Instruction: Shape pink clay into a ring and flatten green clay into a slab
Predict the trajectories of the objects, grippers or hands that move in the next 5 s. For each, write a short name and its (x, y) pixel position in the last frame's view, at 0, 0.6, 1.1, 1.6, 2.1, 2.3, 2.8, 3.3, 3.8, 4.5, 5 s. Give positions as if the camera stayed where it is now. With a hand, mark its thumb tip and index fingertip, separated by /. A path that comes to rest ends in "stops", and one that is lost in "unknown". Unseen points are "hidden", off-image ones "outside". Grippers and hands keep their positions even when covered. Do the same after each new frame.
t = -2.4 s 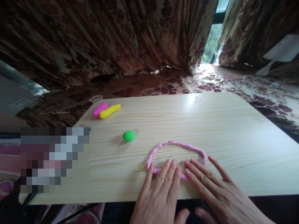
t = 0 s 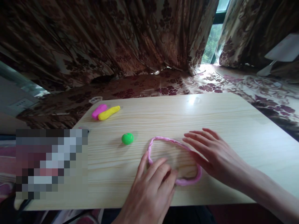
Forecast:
light pink clay ring: (174, 161) (171, 162) (172, 164) (173, 166) (203, 137) (210, 152) (244, 149) (251, 151) (252, 160) (204, 186) (182, 166)
left hand: (171, 186)/(178, 174) (159, 198)/(167, 175) (159, 205)/(168, 184) (161, 149)/(163, 150) (215, 96)/(202, 116) unknown
right hand: (194, 153)/(182, 144) (202, 191)/(189, 176) (196, 215)/(183, 190) (184, 146)/(186, 149) (237, 114)/(213, 103) (251, 114)/(223, 118) unknown

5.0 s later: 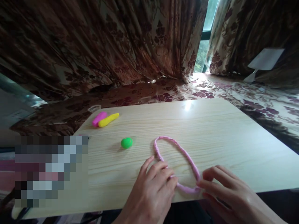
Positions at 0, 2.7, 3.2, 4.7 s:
light pink clay ring: (177, 164) (176, 168) (172, 159) (172, 159)
left hand: (172, 187)/(181, 183) (161, 185)/(176, 179) (151, 162)/(160, 162) (150, 157)/(156, 160)
right hand: (210, 194)/(199, 189) (194, 160)/(183, 156) (196, 158)/(193, 158) (184, 182)/(182, 182)

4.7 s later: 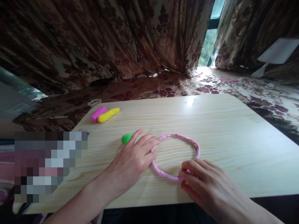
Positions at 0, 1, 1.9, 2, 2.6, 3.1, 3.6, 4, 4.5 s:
light pink clay ring: (176, 157) (187, 153) (186, 157) (185, 158) (187, 158) (188, 162) (186, 161) (187, 162) (179, 155)
left hand: (152, 155)/(158, 158) (189, 176)/(192, 176) (185, 199)/(181, 165) (191, 203)/(184, 167) (178, 189)/(171, 157) (177, 189)/(171, 157) (173, 187)/(171, 159) (181, 145)/(181, 147) (161, 156)/(165, 150)
right hand: (189, 183)/(185, 182) (208, 179)/(192, 165) (197, 208)/(188, 174) (197, 205)/(188, 174) (197, 213)/(189, 178) (201, 221)/(192, 187) (211, 205)/(200, 173) (215, 174)/(206, 172) (210, 161)/(193, 154)

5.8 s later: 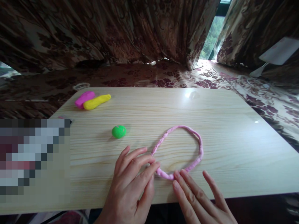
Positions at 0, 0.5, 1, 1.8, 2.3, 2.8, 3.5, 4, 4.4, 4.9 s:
light pink clay ring: (177, 152) (177, 152) (175, 150) (180, 156) (175, 147) (166, 145) stops
green clay ball: (119, 131) (119, 131) (119, 131) (119, 131) (119, 131) (119, 131) (119, 131) (65, 148) (79, 126) (76, 126)
left hand: (148, 175)/(164, 168) (146, 176)/(162, 169) (146, 176)/(161, 168) (156, 153)/(165, 146) (158, 128)/(163, 123) (169, 174)/(178, 168) (82, 184)/(89, 167) (66, 152)/(72, 140) (85, 130)/(84, 116) (164, 176)/(173, 164)
right hand: (178, 206)/(171, 183) (178, 208)/(171, 182) (174, 216)/(170, 183) unknown

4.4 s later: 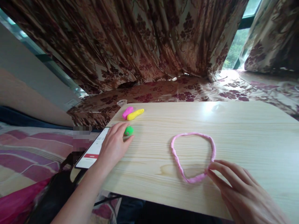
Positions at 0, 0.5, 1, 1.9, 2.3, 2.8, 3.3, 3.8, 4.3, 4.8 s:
left hand: (132, 135)/(132, 125) (193, 182)/(201, 173) (193, 182)/(200, 176) (180, 180)/(191, 172) (190, 187)/(198, 177) (199, 189)/(200, 176) (202, 190)/(201, 176) (203, 190)/(201, 169) (199, 198)/(202, 176) (209, 198)/(203, 176)
right hand: (230, 191)/(206, 174) (229, 195)/(208, 174) (233, 201)/(209, 179) (211, 204)/(199, 185) (204, 200)/(196, 175) (212, 198)/(204, 180) (210, 193)/(201, 176) (209, 193)/(200, 174) (217, 187)/(207, 171) (210, 195)/(203, 175)

